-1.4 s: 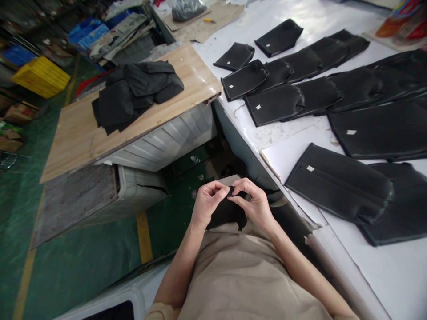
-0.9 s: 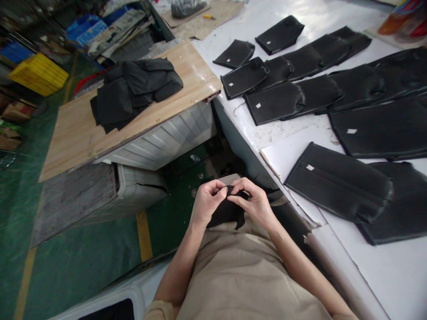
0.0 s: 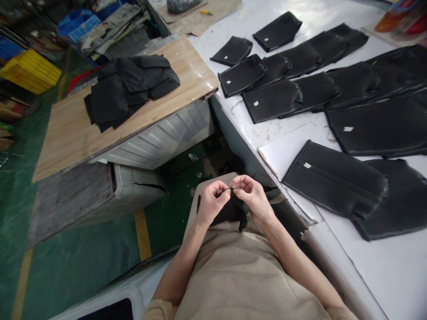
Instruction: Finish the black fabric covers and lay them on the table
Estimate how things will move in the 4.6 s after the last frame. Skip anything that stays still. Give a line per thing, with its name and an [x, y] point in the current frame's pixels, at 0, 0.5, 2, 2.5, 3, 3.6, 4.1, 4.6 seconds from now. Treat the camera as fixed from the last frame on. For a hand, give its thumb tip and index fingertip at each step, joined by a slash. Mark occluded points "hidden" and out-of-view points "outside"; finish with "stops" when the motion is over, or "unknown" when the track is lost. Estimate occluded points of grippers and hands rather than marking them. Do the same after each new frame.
black fabric cover: [230, 210] [228, 211] [224, 208] [219, 201] [224, 197] [227, 197] [220, 197] [221, 200]
left hand: [230, 190]/[228, 196] [228, 189]/[227, 194] [226, 190]/[223, 193] [204, 182]/[201, 186] [203, 184]/[203, 191] [209, 190]/[214, 185] [205, 193]/[206, 200] [201, 194]/[198, 204]
right hand: [233, 191]/[233, 183] [231, 197]/[233, 193] [234, 195]/[239, 194] [237, 189]/[239, 195] [239, 186]/[244, 192] [240, 184]/[245, 191] [238, 188]/[243, 189] [240, 186]/[243, 193]

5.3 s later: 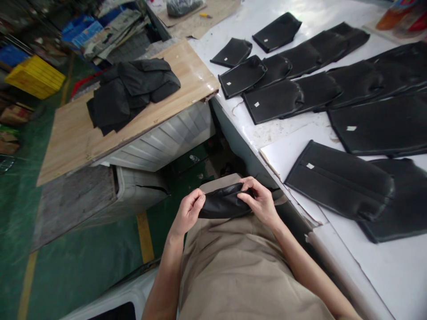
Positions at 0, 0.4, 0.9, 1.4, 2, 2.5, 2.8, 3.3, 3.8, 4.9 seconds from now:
black fabric cover: [223, 203] [224, 203] [223, 204] [220, 200] [225, 203] [224, 206] [225, 206] [227, 207] [231, 207] [232, 209]
left hand: [204, 195]/[202, 206] [206, 196]/[203, 207] [206, 197]/[201, 208] [216, 205]/[213, 196] [229, 192]/[220, 198] [228, 189]/[225, 198] [229, 194]/[226, 198] [227, 195]/[225, 199] [229, 196]/[227, 200] [234, 200]/[228, 201]
right hand: [238, 193]/[244, 195] [239, 190]/[243, 194] [238, 189]/[243, 192] [229, 192]/[236, 195] [228, 199]/[234, 194] [229, 199]/[236, 201] [230, 199]/[236, 201] [230, 197]/[236, 197] [234, 196]/[234, 189] [233, 195]/[237, 199]

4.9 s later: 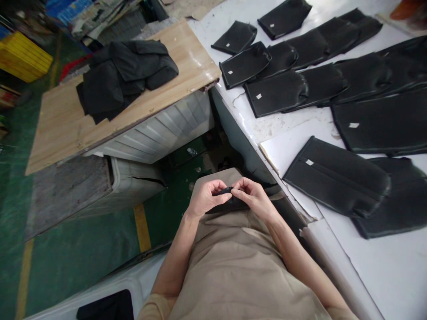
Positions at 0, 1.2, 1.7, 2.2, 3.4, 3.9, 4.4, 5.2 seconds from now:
black fabric cover: [229, 204] [221, 195] [226, 194] [226, 195] [224, 188] [217, 190] hidden hidden
left hand: [231, 195]/[225, 195] [200, 180]/[199, 184] [202, 178]/[202, 186] [201, 178]/[200, 189] [203, 178]/[209, 181] [195, 172]/[203, 177] unknown
right hand: [231, 190]/[235, 193] [252, 194]/[256, 198] [255, 174]/[256, 184] [254, 168]/[257, 181] [250, 156]/[249, 168] [235, 180]/[232, 187] [241, 191]/[243, 197] [304, 193]/[300, 183]

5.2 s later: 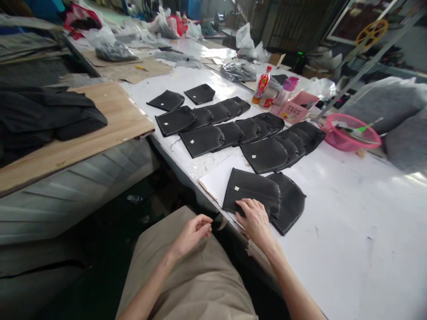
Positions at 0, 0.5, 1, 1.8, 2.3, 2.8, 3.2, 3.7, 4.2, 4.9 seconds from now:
black fabric cover: [251, 194] [231, 217] [191, 240] [168, 231] [138, 248] [159, 244] [151, 245] [153, 250] [153, 246] [154, 243]
black fabric cover: [288, 201] [267, 205] [272, 201] [279, 210] stops
left hand: [212, 223]/[212, 222] [212, 219]/[213, 212] [172, 237]/[174, 227] [145, 250]/[147, 236] unknown
right hand: [238, 213]/[234, 204] [264, 202]/[258, 199] [271, 199]/[272, 193] [193, 221]/[194, 216] [168, 230]/[169, 212] [184, 220]/[187, 214] [196, 211]/[188, 205] [188, 209]/[191, 216] [191, 207]/[193, 214] [191, 206]/[193, 213]

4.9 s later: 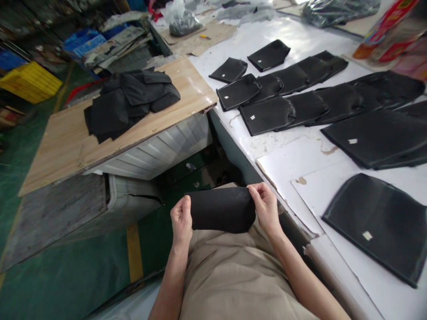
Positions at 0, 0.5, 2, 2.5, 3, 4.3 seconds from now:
black fabric cover: [221, 209] [222, 209] [224, 209] [227, 216] [225, 215] [233, 219]
left hand: [187, 197]/[191, 209] [187, 197]/[191, 207] [195, 193]/[193, 190] [227, 197]/[226, 206] [226, 197]/[225, 206] [233, 201]/[231, 206]
right hand: [251, 185]/[251, 193] [252, 187]/[257, 197] [247, 190]/[251, 198] [233, 202]/[241, 202] [231, 206]/[238, 207] [234, 200]/[237, 196]

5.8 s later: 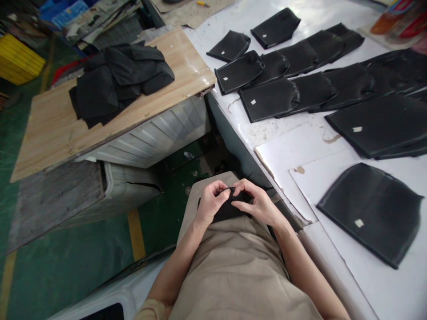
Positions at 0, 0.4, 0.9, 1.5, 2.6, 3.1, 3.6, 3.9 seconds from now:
black fabric cover: [227, 207] [229, 206] [230, 207] [220, 198] [221, 194] [226, 196] stops
left hand: [231, 190]/[228, 195] [231, 192]/[229, 193] [232, 193]/[230, 193] [205, 181]/[202, 183] [199, 181]/[199, 182] [225, 190]/[221, 192] [221, 186]/[218, 195] [222, 186]/[220, 193]
right hand: [233, 202]/[235, 196] [236, 190]/[238, 193] [234, 191]/[238, 194] [242, 190]/[243, 194] [241, 183]/[241, 192] [228, 186]/[230, 191] [233, 189]/[237, 193] [233, 187]/[237, 191]

